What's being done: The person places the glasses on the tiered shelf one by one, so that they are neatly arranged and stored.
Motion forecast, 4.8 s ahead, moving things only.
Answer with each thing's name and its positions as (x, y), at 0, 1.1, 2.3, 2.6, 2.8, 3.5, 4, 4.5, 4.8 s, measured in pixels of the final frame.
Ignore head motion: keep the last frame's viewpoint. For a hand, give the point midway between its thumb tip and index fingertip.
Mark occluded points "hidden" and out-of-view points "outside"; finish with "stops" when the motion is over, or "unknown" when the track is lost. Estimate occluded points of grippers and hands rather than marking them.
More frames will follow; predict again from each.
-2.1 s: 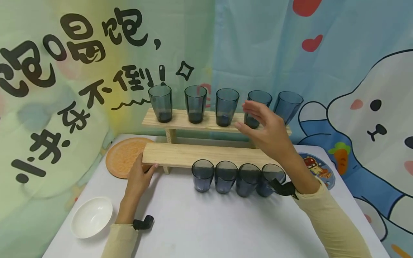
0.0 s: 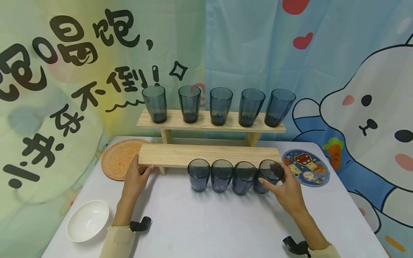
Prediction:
dark blue drinking glass: (267, 176) (275, 148) stops
dark blue drinking glass: (243, 178) (243, 178) (243, 178) (243, 178) (243, 178) (243, 178) (244, 178) (245, 176) (248, 163)
right hand: (271, 168) (280, 139) (292, 135) (267, 157) (256, 166) (248, 170) (247, 171) (249, 168) (252, 155)

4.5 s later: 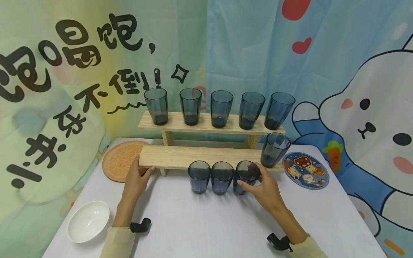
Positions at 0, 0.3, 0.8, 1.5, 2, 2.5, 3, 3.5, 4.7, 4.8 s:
dark blue drinking glass: (245, 178) (248, 164) (241, 148) (238, 148) stops
dark blue drinking glass: (221, 178) (221, 178) (221, 178) (221, 178) (221, 178) (221, 178) (221, 177) (221, 178) (227, 172) (227, 169)
right hand: (249, 169) (252, 157) (245, 140) (241, 139) (245, 139) (248, 154) (228, 169) (226, 170) (231, 163) (230, 160)

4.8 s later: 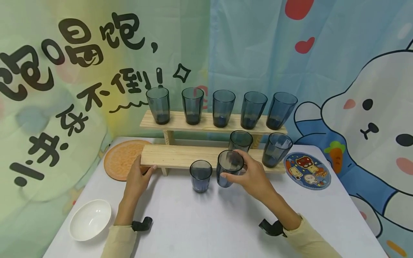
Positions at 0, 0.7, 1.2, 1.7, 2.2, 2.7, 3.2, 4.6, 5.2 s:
dark blue drinking glass: (228, 168) (211, 141) (202, 141) stops
dark blue drinking glass: (201, 176) (201, 176) (201, 176) (201, 176) (201, 176) (201, 176) (201, 176) (201, 177) (192, 169)
right hand: (232, 160) (216, 132) (206, 132) (205, 134) (206, 134) (212, 136) (209, 162) (205, 169) (196, 161)

